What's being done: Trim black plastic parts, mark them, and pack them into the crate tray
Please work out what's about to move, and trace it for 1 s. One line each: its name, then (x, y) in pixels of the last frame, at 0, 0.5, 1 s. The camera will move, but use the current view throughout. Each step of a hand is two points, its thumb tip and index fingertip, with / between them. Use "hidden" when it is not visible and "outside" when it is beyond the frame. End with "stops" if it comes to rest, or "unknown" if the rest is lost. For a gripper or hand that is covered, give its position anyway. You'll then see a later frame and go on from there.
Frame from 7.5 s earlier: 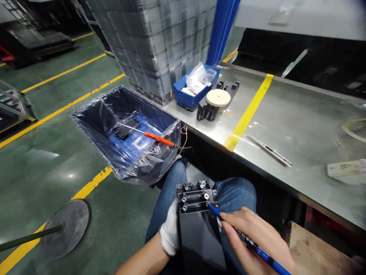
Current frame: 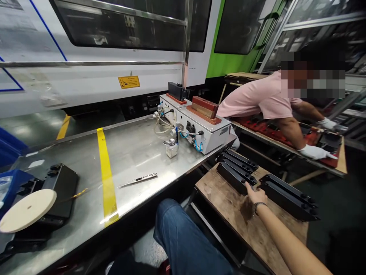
long black plastic part: (234, 178) (216, 182) outside
right hand: (246, 184)/(252, 184) (225, 184)/(229, 185) (137, 257)/(135, 236)

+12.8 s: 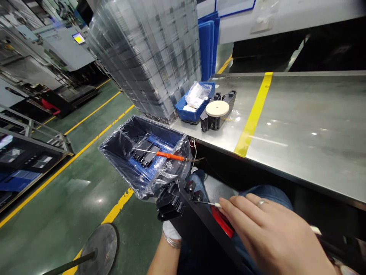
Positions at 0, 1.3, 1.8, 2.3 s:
slim silver trimming knife: (226, 208) (221, 208) (227, 189) (238, 192)
right hand: (234, 213)/(221, 205) (229, 211)/(219, 205) (226, 193)/(222, 190) (237, 195)/(233, 196)

